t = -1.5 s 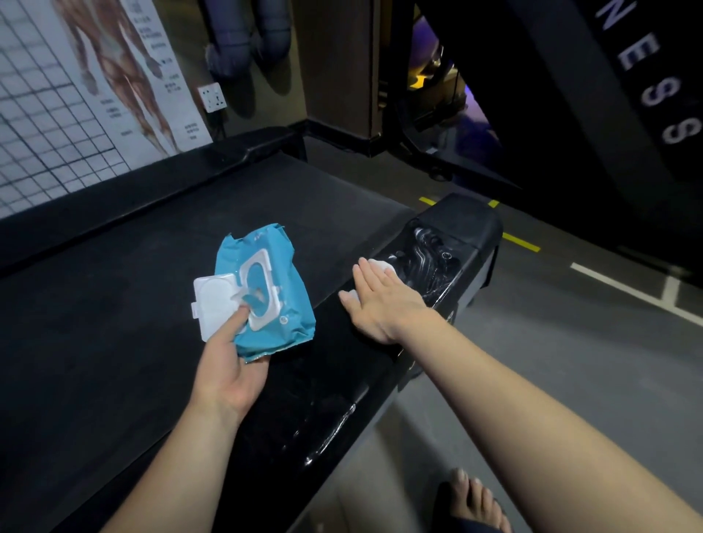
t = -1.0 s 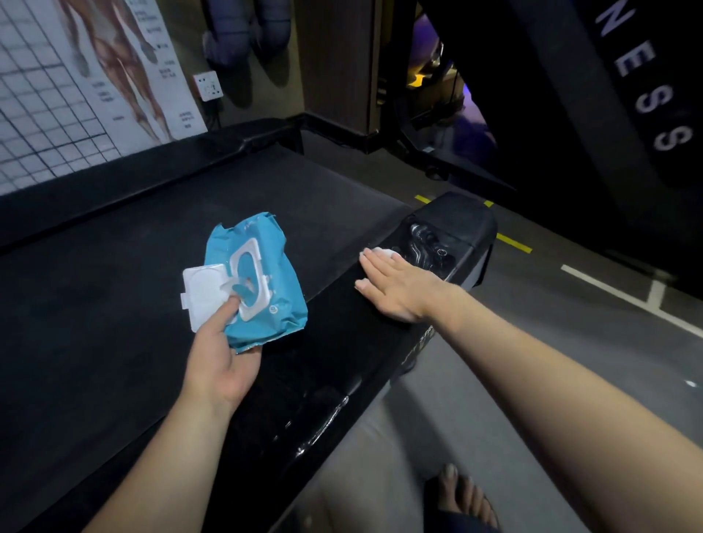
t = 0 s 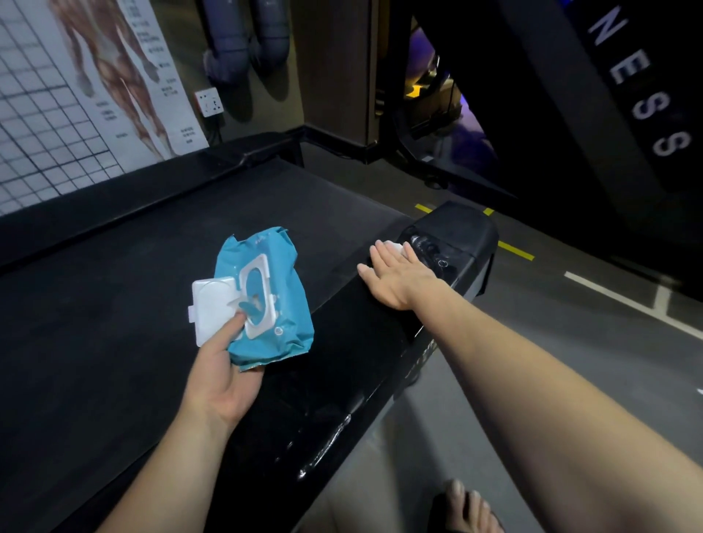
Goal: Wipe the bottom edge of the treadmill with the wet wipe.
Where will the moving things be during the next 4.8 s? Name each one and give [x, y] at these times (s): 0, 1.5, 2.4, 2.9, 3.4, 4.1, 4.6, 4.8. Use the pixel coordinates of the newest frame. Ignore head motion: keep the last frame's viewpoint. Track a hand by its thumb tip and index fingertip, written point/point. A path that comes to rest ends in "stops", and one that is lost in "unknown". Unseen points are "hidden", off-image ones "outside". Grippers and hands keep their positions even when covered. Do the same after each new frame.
blue wet wipe pack: [264, 298] [264, 297] [263, 300] [264, 300] [263, 300] [256, 315] outside hidden
white wet wipe: [394, 249] [444, 237] [444, 237] [450, 212] [399, 243] [448, 266] outside outside
left hand: [247, 311]/[257, 289] [247, 311]/[256, 292] [246, 310]/[250, 288] [248, 311]/[251, 288] [247, 311]/[250, 287] [239, 326]/[240, 310] outside unknown
right hand: [362, 267]/[375, 247] [429, 244]/[428, 229] [467, 240]/[451, 232] [470, 209]/[463, 190] [393, 256]/[393, 256] [454, 273]/[455, 287] outside outside

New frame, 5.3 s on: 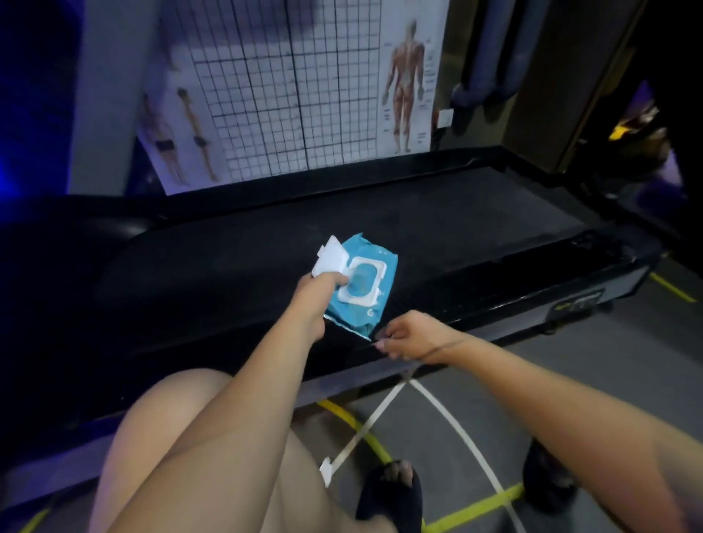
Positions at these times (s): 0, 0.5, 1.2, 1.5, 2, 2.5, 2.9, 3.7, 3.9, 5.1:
blue wet wipe pack: [362, 286] [470, 272] [545, 245] [535, 218] [532, 224] [514, 249] [467, 273] [482, 255] stops
white wet wipe: hidden hidden hidden hidden [558, 213] [579, 216] [521, 233] [512, 229] [497, 235] [518, 239]
left hand: [348, 281]/[341, 273] [460, 262]/[452, 258] [534, 240]/[530, 240] [524, 212]/[523, 211] [513, 213]/[504, 214] [503, 242]/[488, 242] [460, 267]/[440, 268] [489, 215]/[487, 224] [472, 208]/[476, 220] [511, 229]/[507, 236]
right hand: [380, 346]/[381, 345] [475, 269]/[481, 264] [535, 258]/[538, 261] [531, 227]/[536, 233] [577, 202]/[572, 217] [597, 188]/[574, 202] [523, 205]/[518, 220] [524, 215]/[521, 218] [522, 228]/[518, 229] [544, 207]/[537, 217]

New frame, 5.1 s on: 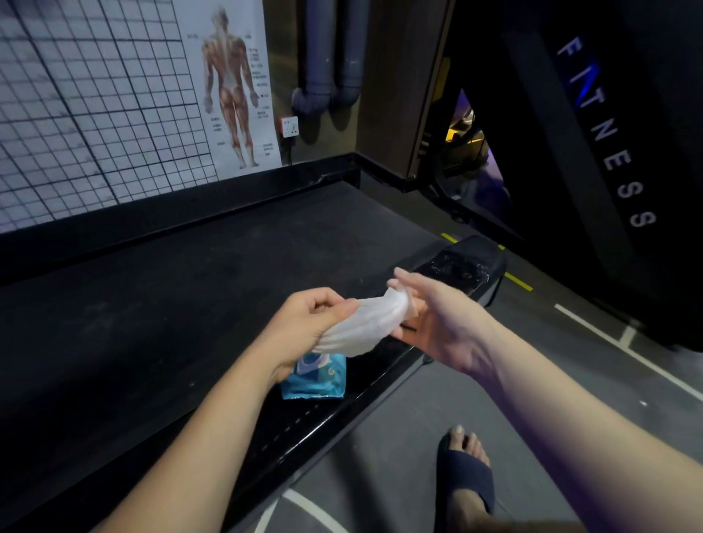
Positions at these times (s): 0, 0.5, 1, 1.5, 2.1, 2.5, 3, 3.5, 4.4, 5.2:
blue wet wipe pack: [316, 369] [318, 353] [307, 338] [288, 346] stops
white wet wipe: [365, 323] [402, 344] [399, 307] [404, 310] [459, 256] [460, 260] [477, 255] [474, 281] [435, 268] [448, 280]
left hand: [355, 306]/[351, 317] [344, 325]/[299, 306] [343, 353]/[293, 300] [351, 364]/[361, 331] [388, 302]/[375, 287] [386, 305]/[375, 287] [386, 304]/[376, 287] [385, 304]/[375, 287] [382, 304]/[373, 285] [380, 313]/[365, 301]
right hand: [389, 276]/[383, 288] [425, 319]/[424, 328] [390, 333]/[400, 334] [379, 325]/[377, 306] [433, 260]/[432, 249] [444, 271]/[441, 261] [450, 249]/[456, 247] [451, 291]/[444, 286] [413, 277]/[406, 266] [424, 289]/[417, 276]

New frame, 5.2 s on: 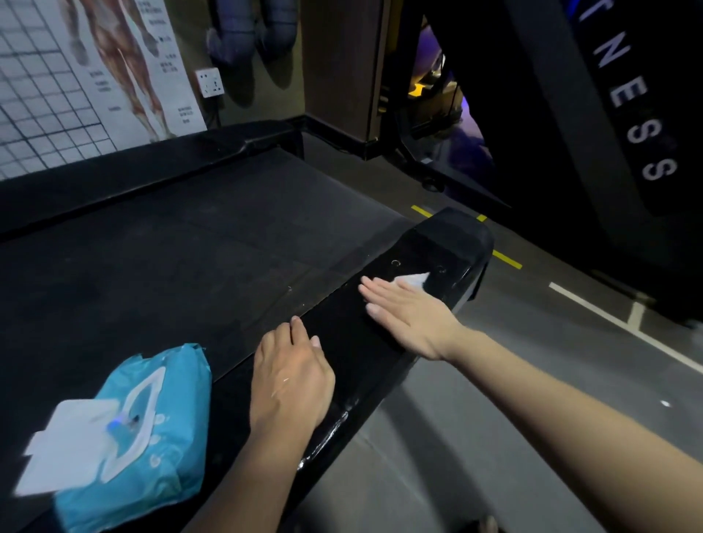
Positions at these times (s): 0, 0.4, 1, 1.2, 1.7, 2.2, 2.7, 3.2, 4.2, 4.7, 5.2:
blue wet wipe pack: [143, 434] [143, 434] [143, 434] [143, 434] [143, 434] [143, 434] [143, 434] [143, 434] [146, 415] [149, 408] outside
white wet wipe: [410, 284] [463, 247] [428, 281] [436, 251] [489, 261] [471, 247] [364, 284] [359, 348] [350, 373] [168, 513] outside
left hand: [309, 345]/[289, 324] [310, 336]/[289, 311] [310, 336]/[289, 307] [311, 335]/[289, 306] [313, 338]/[292, 309] [310, 335]/[290, 306] [299, 353]/[293, 333] [217, 374]/[225, 339] [90, 413]/[85, 442] [89, 450]/[95, 431] outside
right hand: [374, 302]/[366, 279] [412, 231]/[423, 218] [392, 310]/[382, 287] [400, 264]/[392, 248] [458, 245]/[455, 255] [427, 235]/[432, 223] [324, 301]/[315, 281] [338, 377]/[308, 353] [327, 389]/[309, 349] [207, 521]/[157, 477] outside

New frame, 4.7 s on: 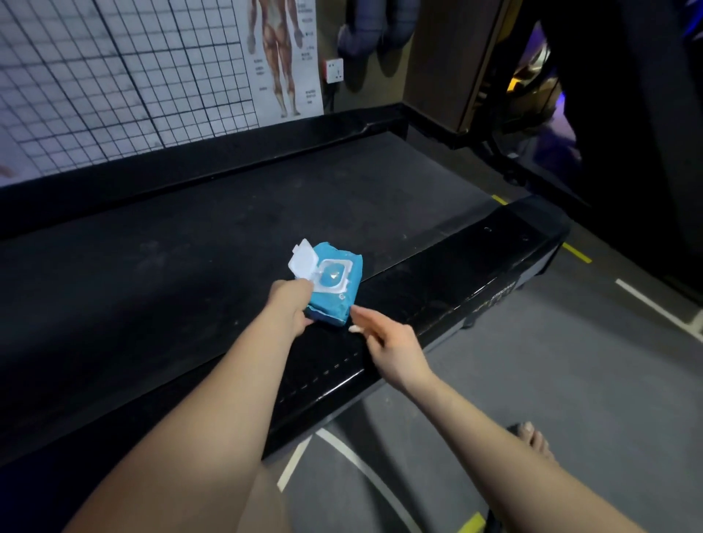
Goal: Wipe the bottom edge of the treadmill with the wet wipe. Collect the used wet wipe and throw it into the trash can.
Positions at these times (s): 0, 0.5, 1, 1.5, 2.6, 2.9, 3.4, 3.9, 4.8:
blue wet wipe pack: [332, 284] [286, 285] [16, 387] [6, 383] [120, 429] [159, 391] [240, 388] outside outside
white wet wipe: [357, 329] [358, 371] outside hidden hidden hidden hidden hidden hidden
left hand: [311, 293]/[307, 288] [249, 306]/[240, 291] outside outside [65, 516]/[33, 490] [70, 424]/[108, 408] [142, 415]/[163, 419] outside outside
right hand: [377, 338]/[353, 309] [356, 359]/[350, 353] outside [114, 410]/[75, 452] [78, 445]/[100, 413] [116, 423]/[143, 384] [219, 390]/[233, 352] outside outside

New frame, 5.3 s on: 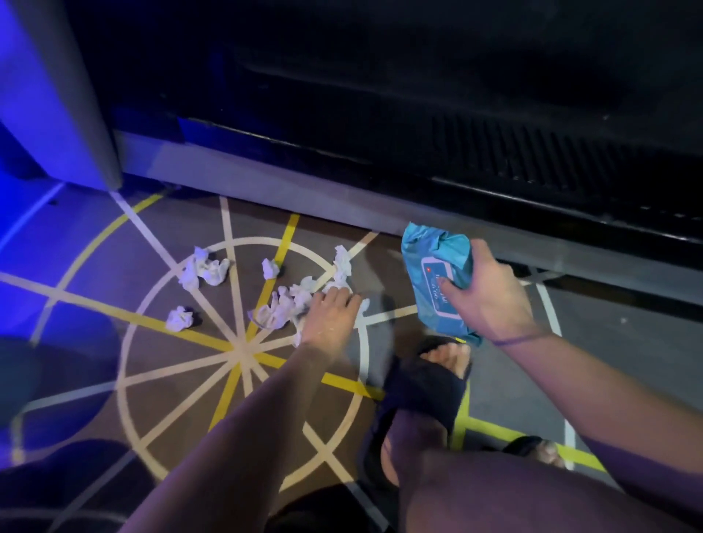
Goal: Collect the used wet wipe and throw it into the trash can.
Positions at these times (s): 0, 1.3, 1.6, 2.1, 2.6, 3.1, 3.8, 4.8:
blue wet wipe pack: [440, 282] [343, 264] [325, 257] [337, 235] [309, 237] [285, 234] [278, 245] outside
bunch of crumpled used wipes: [299, 303] [290, 315] [292, 330] [341, 333] [297, 284] [222, 263] [247, 325] outside
left hand: [343, 317]/[353, 294] [314, 333]/[286, 293] [293, 338]/[289, 304] [323, 329]/[346, 312] [279, 284]/[285, 269] [230, 263]/[213, 253] [218, 322]/[212, 310] outside
right hand: [441, 275]/[461, 255] [342, 259]/[357, 236] [325, 253]/[335, 229] [339, 233]/[348, 207] [311, 235]/[319, 210] [284, 230]/[293, 206] [277, 242]/[284, 214] outside

